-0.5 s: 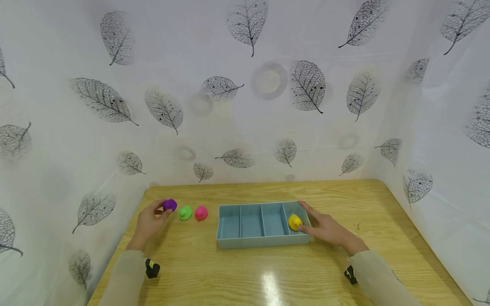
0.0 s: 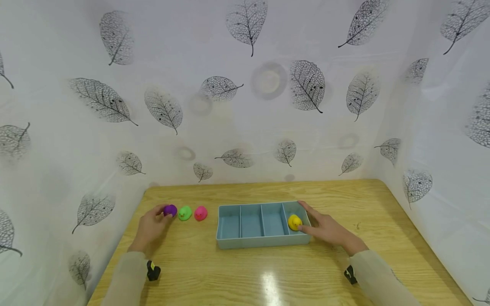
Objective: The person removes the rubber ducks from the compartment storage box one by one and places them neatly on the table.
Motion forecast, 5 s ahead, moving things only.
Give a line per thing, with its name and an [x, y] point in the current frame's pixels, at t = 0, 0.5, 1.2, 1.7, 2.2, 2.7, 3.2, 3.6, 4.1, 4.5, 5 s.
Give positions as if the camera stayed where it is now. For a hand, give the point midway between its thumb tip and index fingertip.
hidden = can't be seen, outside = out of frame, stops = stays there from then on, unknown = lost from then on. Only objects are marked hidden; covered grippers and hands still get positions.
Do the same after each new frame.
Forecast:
left hand: [169, 211] [169, 213] [168, 212] [167, 213] [167, 213] [166, 198] [200, 190] [241, 199] [268, 204] [282, 209] [290, 213]

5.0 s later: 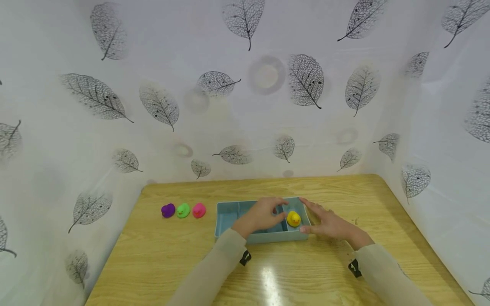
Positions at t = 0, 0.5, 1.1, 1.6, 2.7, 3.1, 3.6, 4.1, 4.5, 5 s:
yellow rubber duck: [293, 218] [293, 218] [293, 218] [294, 217] [294, 214] [294, 212] [288, 204] [274, 198] [259, 196] [240, 192]
left hand: [288, 210] [293, 211] [297, 216] [298, 216] [298, 216] [297, 214] [291, 207] [279, 199] [263, 197] [244, 193]

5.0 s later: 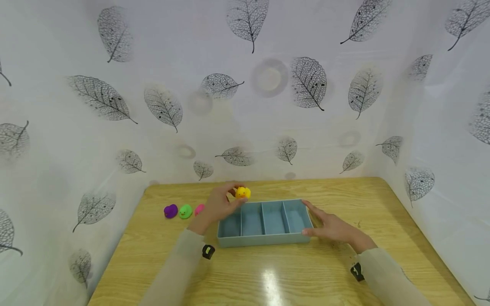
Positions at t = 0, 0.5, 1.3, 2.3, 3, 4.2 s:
yellow rubber duck: [243, 193] [224, 191] [196, 190] [158, 199] [153, 207] [155, 210]
left hand: [246, 194] [227, 192] [196, 191] [156, 199] [151, 206] [153, 209]

